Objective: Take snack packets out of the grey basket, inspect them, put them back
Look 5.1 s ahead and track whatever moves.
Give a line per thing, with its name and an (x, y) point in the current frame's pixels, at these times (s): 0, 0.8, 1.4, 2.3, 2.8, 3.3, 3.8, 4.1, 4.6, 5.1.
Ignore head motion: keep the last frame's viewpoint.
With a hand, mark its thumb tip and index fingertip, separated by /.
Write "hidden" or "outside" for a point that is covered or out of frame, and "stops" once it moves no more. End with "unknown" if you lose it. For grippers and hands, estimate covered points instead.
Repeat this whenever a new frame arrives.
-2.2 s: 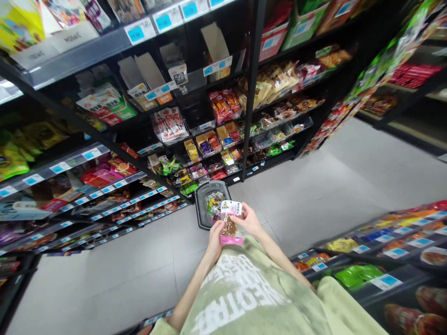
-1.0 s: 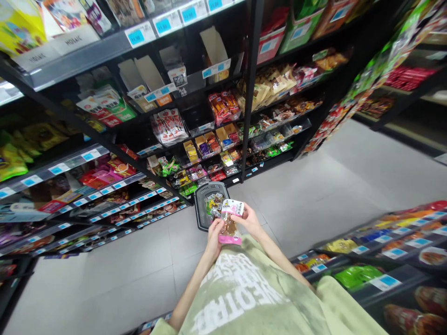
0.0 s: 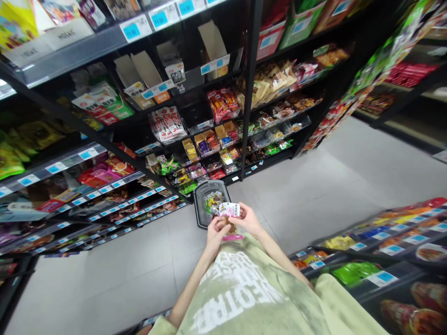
pink-and-white clear snack packet: (231, 221) (230, 224) (230, 225) (230, 223) (230, 220) (227, 213) (230, 214) (235, 215) (232, 215) (231, 218)
left hand: (231, 225)/(226, 221) (231, 226)/(227, 220) (231, 226)/(228, 218) (230, 223)/(228, 216) (229, 224)/(225, 218) (227, 224)/(224, 215) (226, 226)/(231, 215) (236, 235)/(240, 223) (233, 229)/(232, 220) (230, 228)/(232, 224)
right hand: (229, 219)/(233, 212) (228, 220)/(229, 208) (228, 221)/(230, 210) (227, 221)/(229, 212) (229, 213)/(230, 205) (230, 211)/(237, 206) (239, 201)/(230, 203) (234, 207)/(231, 207) (233, 208)/(231, 209) (230, 210)/(229, 208)

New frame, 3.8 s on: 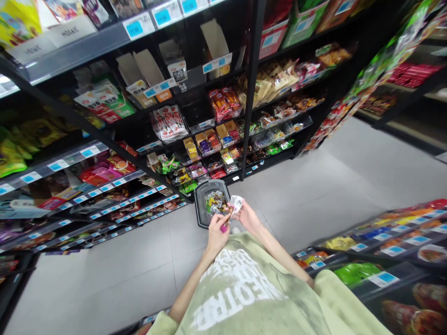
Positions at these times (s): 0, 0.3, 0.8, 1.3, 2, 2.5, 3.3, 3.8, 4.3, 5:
left hand: (227, 225)/(232, 214) (236, 234)/(240, 221) (234, 228)/(232, 219) (231, 226)/(232, 223) (231, 227)/(233, 224) (231, 227)/(233, 223) (229, 225)/(230, 221) (228, 226)/(228, 223) stops
right hand: (240, 200)/(231, 202) (235, 205)/(232, 206) (234, 207)/(232, 208) (231, 209)/(230, 206) (232, 209)/(234, 202) (233, 209)/(235, 202) (231, 208)/(232, 201) (226, 217)/(228, 205) stops

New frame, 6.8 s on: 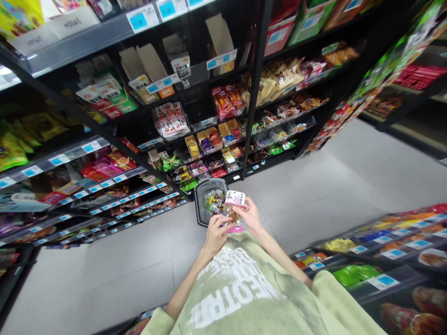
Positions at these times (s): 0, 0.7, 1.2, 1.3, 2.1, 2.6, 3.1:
pink-and-white clear snack packet: (234, 211) (239, 210) (243, 200) (240, 198) (220, 207) (222, 206) (213, 203)
left hand: (226, 225)/(236, 224) (226, 225)/(240, 222) (232, 215)/(241, 210) (232, 211)/(233, 205) (221, 210)/(221, 215) (223, 209)/(224, 213) (209, 207)/(212, 210)
right hand: (233, 207)/(239, 202) (239, 205)/(245, 201) (243, 199)/(248, 197) (240, 199)/(244, 196) (227, 208)/(227, 207) (229, 208)/(229, 206) (219, 205)/(220, 203)

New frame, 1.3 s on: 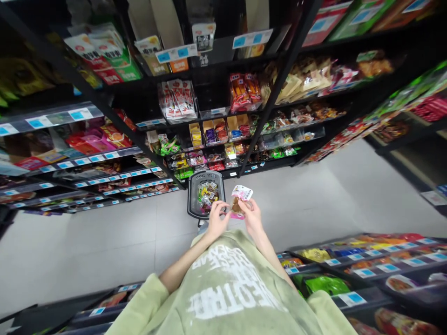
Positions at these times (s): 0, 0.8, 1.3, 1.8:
pink-and-white clear snack packet: (239, 202) (216, 206) (218, 205) (208, 200)
left hand: (228, 213)/(230, 207) (217, 210)/(215, 214) (219, 209)/(218, 213) (203, 203)/(206, 206)
right hand: (239, 203)/(243, 200) (223, 210)/(223, 208) (225, 209)/(225, 206) (215, 203)/(215, 201)

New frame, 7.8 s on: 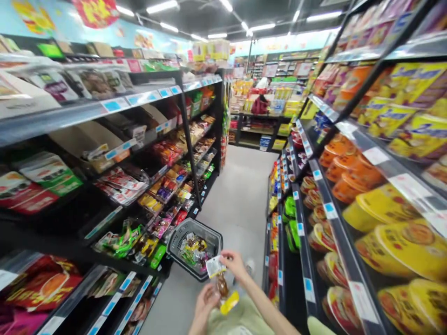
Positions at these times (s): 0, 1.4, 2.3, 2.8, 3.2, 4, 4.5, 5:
yellow-and-white clear snack packet: (222, 284) (227, 287) (225, 307) (226, 301) (226, 301) (218, 303) stops
left hand: (221, 291)/(220, 285) (231, 291)/(227, 289) (221, 324)/(219, 322) (233, 319)/(225, 316) (234, 318)/(228, 312) (222, 324)/(220, 310) (223, 323)/(219, 325) (227, 320)/(220, 320)
right hand: (220, 257)/(221, 256) (228, 281)/(224, 276) (227, 318)/(222, 300) (229, 307)/(227, 298) (228, 310)/(221, 292) (228, 315)/(220, 296) (227, 315)/(222, 297) (227, 320)/(223, 297)

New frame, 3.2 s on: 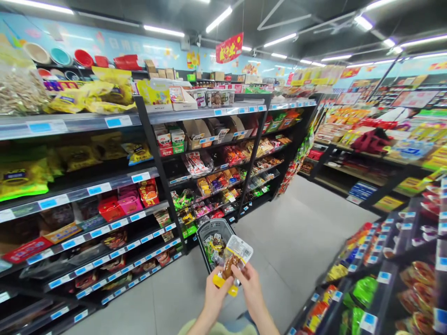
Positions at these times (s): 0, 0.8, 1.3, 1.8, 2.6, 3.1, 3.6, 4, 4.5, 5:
left hand: (233, 277)/(230, 276) (222, 273)/(225, 265) (224, 272)/(220, 275) (227, 274)/(222, 273) (223, 272)/(218, 277) (224, 272)/(218, 278) (227, 274)/(221, 278) (231, 276)/(225, 279) (233, 277)/(227, 279) (234, 279)/(229, 279)
right hand: (232, 266)/(231, 257) (230, 269)/(229, 258) (230, 268)/(230, 260) (229, 270)/(231, 260) (225, 274)/(226, 267) (224, 273)/(225, 269) (232, 266)/(232, 259) (233, 266)/(237, 255) stops

